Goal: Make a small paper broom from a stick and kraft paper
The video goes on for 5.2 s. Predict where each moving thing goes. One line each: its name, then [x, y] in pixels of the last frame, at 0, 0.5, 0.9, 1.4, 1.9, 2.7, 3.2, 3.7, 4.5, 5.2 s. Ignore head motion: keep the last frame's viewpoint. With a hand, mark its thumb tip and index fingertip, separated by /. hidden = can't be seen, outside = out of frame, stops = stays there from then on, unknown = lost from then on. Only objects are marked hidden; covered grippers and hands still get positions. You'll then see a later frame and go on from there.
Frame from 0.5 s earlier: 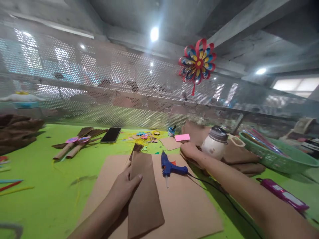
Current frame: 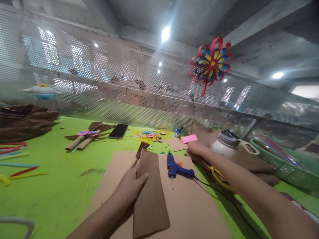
large folded kraft paper piece: [150, 191] [151, 189] [151, 189] [151, 187] [148, 194] [146, 199] outside stops
small folded kraft paper strip: hidden hidden hidden hidden [183, 141] [200, 154] [190, 173] [173, 192] [162, 177] [161, 197]
left hand: [152, 175]/[153, 164] [151, 175]/[153, 166] [151, 175]/[153, 166] [151, 175]/[153, 167] [151, 175]/[154, 167] [151, 173]/[149, 161] [143, 178]/[140, 169] [155, 169]/[167, 169] [156, 178]/[163, 171] [164, 197]/[167, 188]
right hand: [188, 151]/[188, 146] [189, 150]/[189, 147] [189, 150]/[188, 147] [187, 151]/[186, 147] [188, 147]/[189, 146] [201, 152]/[201, 154] [189, 169]/[188, 171] [171, 187]/[173, 190] [170, 175]/[171, 159] [169, 188]/[161, 176]

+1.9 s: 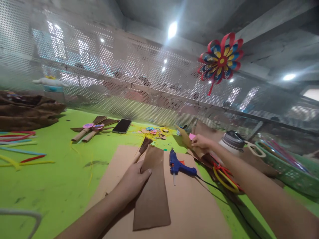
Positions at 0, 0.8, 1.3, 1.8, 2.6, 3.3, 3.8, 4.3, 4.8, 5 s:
large folded kraft paper piece: [152, 187] [151, 191] [153, 230] [153, 230] [153, 230] [153, 230] [153, 230] [153, 230] [153, 230] [157, 203]
small folded kraft paper strip: [186, 139] [203, 152] [193, 170] [175, 187] [165, 172] [163, 191] [164, 179] [165, 177] [139, 146] [139, 149]
left hand: [154, 170]/[156, 163] [154, 168]/[152, 156] [145, 172]/[142, 163] [159, 163]/[170, 164] [159, 173]/[166, 166] [166, 191]/[169, 183] [165, 184]/[172, 174] [165, 178]/[170, 172] [138, 148]/[136, 154] [138, 151]/[138, 154]
right hand: [190, 145]/[191, 144] [205, 150]/[204, 152] [192, 166]/[191, 168] [174, 182]/[175, 185] [173, 171]/[174, 155] [171, 183]/[164, 171] [170, 182]/[170, 181] [170, 182]/[170, 187] [149, 236]/[151, 212] [152, 232]/[151, 231]

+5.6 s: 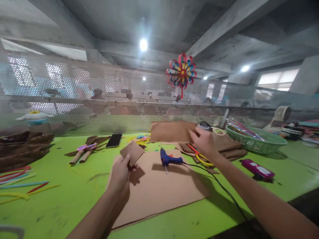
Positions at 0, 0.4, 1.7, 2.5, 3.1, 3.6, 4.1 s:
large folded kraft paper piece: [173, 132] [179, 149] [176, 148] [175, 143] [173, 146] stops
small folded kraft paper strip: [132, 153] [135, 155] [139, 158] [141, 158] [148, 165] [158, 173] [161, 178]
left hand: [132, 155]/[133, 157] [135, 157]/[134, 160] [139, 158]/[138, 163] [141, 159]/[140, 164] [147, 164]/[149, 163] [156, 171]/[163, 170] [162, 174]/[167, 175]
right hand: [191, 132]/[195, 139] [189, 147]/[190, 148] [186, 157]/[187, 161] [181, 150]/[179, 144] [168, 151]/[167, 153] [162, 165]/[168, 172] [164, 171]/[162, 173]

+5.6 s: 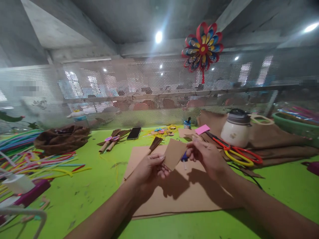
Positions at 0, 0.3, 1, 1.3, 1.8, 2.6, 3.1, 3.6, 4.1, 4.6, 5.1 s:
small folded kraft paper strip: [174, 154] [180, 163] [181, 165] [176, 159] [169, 161] [166, 156] [164, 158] [165, 158] [172, 170] [173, 168] [178, 171]
small torn kraft paper square: hidden hidden hidden hidden [188, 173] [187, 160] [189, 186] [184, 167] hidden hidden hidden
left hand: [167, 159]/[168, 162] [171, 166]/[171, 169] [173, 161]/[169, 167] [165, 154]/[161, 163] [162, 153]/[159, 154] [161, 160]/[160, 157] [160, 160]/[161, 157] [161, 162]/[163, 158] [166, 169]/[168, 168] [170, 160]/[168, 161] [172, 164]/[174, 162]
right hand: [190, 141]/[186, 147] [185, 161]/[176, 148] [183, 154]/[186, 160] [189, 147]/[189, 152] [186, 163]/[179, 156] [192, 152]/[187, 150] [193, 173]/[198, 184] [191, 158]/[191, 158] [179, 150]/[179, 153] [176, 160]/[183, 165] [178, 162]/[179, 161]

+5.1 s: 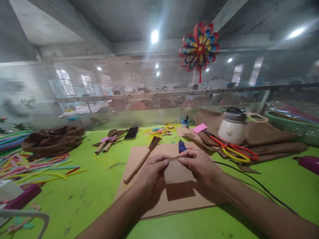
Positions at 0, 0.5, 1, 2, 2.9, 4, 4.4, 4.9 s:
small folded kraft paper strip: [178, 170] [179, 172] [179, 179] [179, 180] [182, 179] [181, 173] stops
left hand: [173, 162]/[174, 161] [169, 162]/[173, 158] [176, 164]/[173, 177] [177, 166]/[179, 175] [178, 166]/[177, 175] [176, 166]/[173, 170] [176, 164]/[174, 174] [178, 163]/[175, 175]
right hand: [178, 160]/[179, 160] [180, 162]/[179, 159] [177, 167]/[175, 167] [178, 166]/[177, 165] [177, 163]/[180, 165] [179, 157]/[180, 162] [180, 156]/[181, 160] [181, 157]/[183, 160]

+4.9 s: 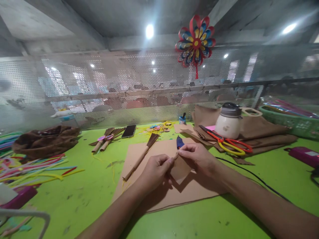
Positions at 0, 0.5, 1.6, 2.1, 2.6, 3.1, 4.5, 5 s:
small folded kraft paper strip: [180, 169] [180, 173] [180, 176] [180, 174] [180, 174] [179, 176] [179, 178] [182, 170]
left hand: [176, 159]/[173, 171] [176, 161]/[175, 171] [178, 166]/[174, 172] [178, 164]/[174, 172] [175, 162]/[174, 172] [176, 163]/[173, 173] [179, 163]/[176, 172] [177, 164]/[174, 172]
right hand: [178, 152]/[181, 155] [175, 155]/[178, 159] [173, 162]/[177, 161] [177, 162]/[176, 162] [178, 158]/[181, 164] [175, 162]/[176, 160] [175, 159]/[178, 162] [179, 152]/[183, 157]

